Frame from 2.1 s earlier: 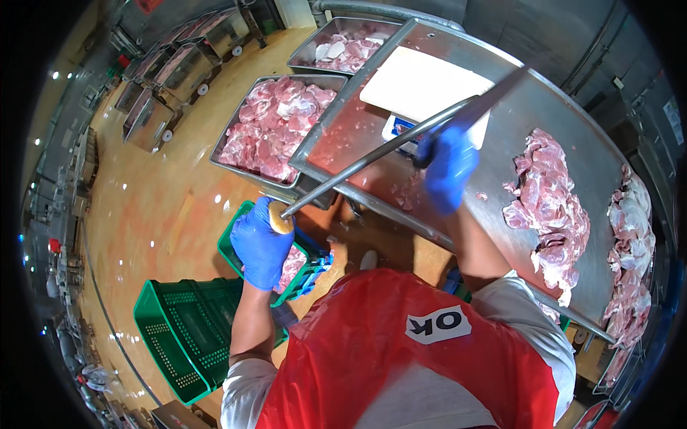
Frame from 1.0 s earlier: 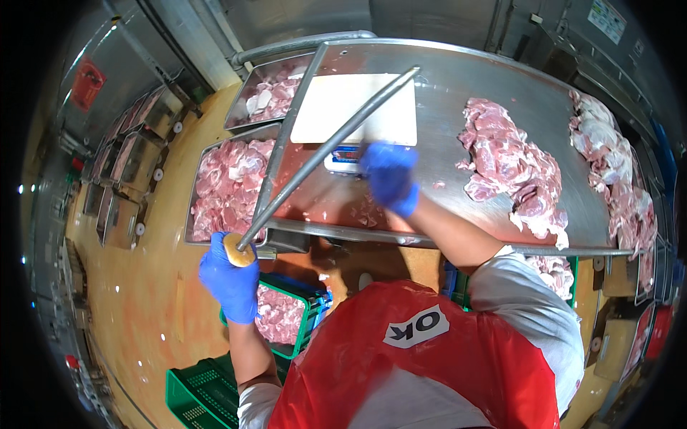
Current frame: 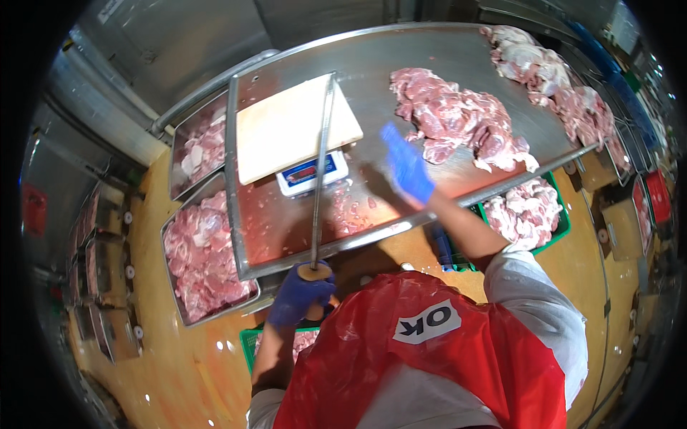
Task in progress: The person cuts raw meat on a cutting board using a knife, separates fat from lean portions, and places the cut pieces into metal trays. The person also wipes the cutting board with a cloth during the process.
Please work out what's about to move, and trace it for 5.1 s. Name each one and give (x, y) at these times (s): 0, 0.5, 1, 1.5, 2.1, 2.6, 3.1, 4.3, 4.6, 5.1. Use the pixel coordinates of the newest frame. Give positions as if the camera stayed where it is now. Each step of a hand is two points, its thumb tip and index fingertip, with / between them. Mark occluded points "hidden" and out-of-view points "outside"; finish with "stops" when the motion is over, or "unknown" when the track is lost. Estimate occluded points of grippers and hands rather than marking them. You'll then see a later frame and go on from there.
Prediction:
long knife with black handle: (382, 172) (549, 91) (497, 243) (471, 172) (484, 157) (427, 116) (472, 160) (454, 123) (466, 144) (496, 146)
honing steel with yellow handle: (321, 180) (392, 125) (276, 235) (259, 255) (259, 243) (259, 243) (259, 243) (259, 243) (259, 243) hidden
flat cut of raw meat: hidden hidden hidden hidden (436, 139) (430, 142) (433, 143) (423, 90) (414, 113) hidden
left hand: (332, 285)/(329, 281) (289, 188)/(281, 184) (279, 290)/(271, 293) (275, 279)/(267, 284) (411, 131)/(408, 133) (424, 120)/(407, 118) (416, 124)/(407, 123) (428, 100)/(412, 80) (405, 106)/(389, 90) (242, 17)/(240, 6)
right hand: (375, 174)/(373, 166) (491, 110)/(487, 109) (488, 263)/(484, 269) (476, 196)/(477, 203) (492, 176)/(492, 173) (441, 125)/(441, 123) (488, 172)/(485, 164) (460, 139)/(460, 143) (475, 158)/(475, 161) (494, 161)/(494, 159)

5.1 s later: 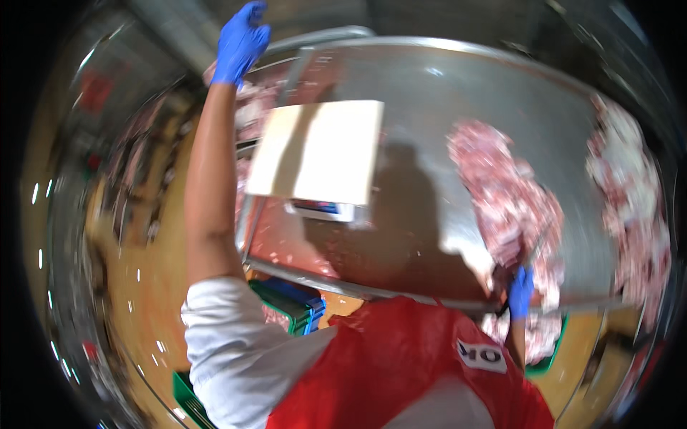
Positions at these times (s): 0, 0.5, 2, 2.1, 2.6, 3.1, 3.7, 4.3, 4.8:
long knife with black handle: (531, 255) (535, 271) (569, 244) (557, 237) (514, 207) (505, 218) (502, 178) (488, 191) (453, 236)
thick round chunk of raw meat: (480, 150) (476, 152) (501, 194) (497, 193) (494, 196) (483, 186) (472, 171) (466, 167) (465, 162)
left hand: (258, 25)/(260, 7) (448, 132)/(443, 136) (496, 208)/(510, 183) (488, 206)/(502, 184) (490, 221)/(515, 198) (495, 215)/(511, 201) (487, 191)/(493, 173) (459, 182)/(474, 180) (451, 172)/(465, 168)
right hand: (518, 271)/(521, 267) (524, 282)/(521, 283) (563, 252)/(562, 255) (542, 252)/(544, 253) (501, 230)/(507, 228) (495, 229)/(502, 229) (491, 194)/(496, 191) (478, 208)/(482, 207) (446, 254)/(450, 251)

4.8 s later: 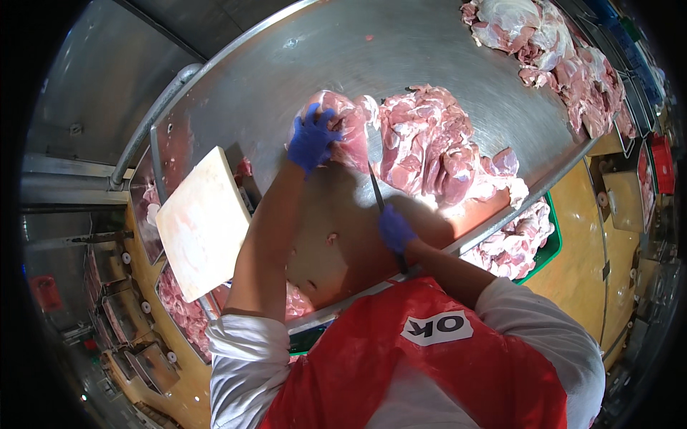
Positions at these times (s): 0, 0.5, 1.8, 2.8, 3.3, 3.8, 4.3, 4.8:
long knife with black handle: (379, 199) (347, 203) (348, 108) (412, 223) (170, 189) (163, 194) (192, 212) (197, 195)
thick round chunk of raw meat: (335, 131) (307, 134) (326, 154) (340, 233) (176, 245) (181, 255) (195, 245) (189, 250)
left hand: (330, 149)/(340, 135) (317, 137)/(315, 124) (300, 161)/(280, 156) (347, 225)/(326, 215) (176, 243)/(173, 242) (180, 268)/(152, 255) (198, 253)/(174, 244) (224, 258)/(212, 244)
right hand: (383, 220)/(386, 214) (352, 228)/(356, 223) (345, 107)/(345, 113) (385, 181)/(369, 171) (173, 196)/(173, 193) (167, 206)/(176, 197) (190, 227)/(194, 211) (199, 210)/(210, 208)

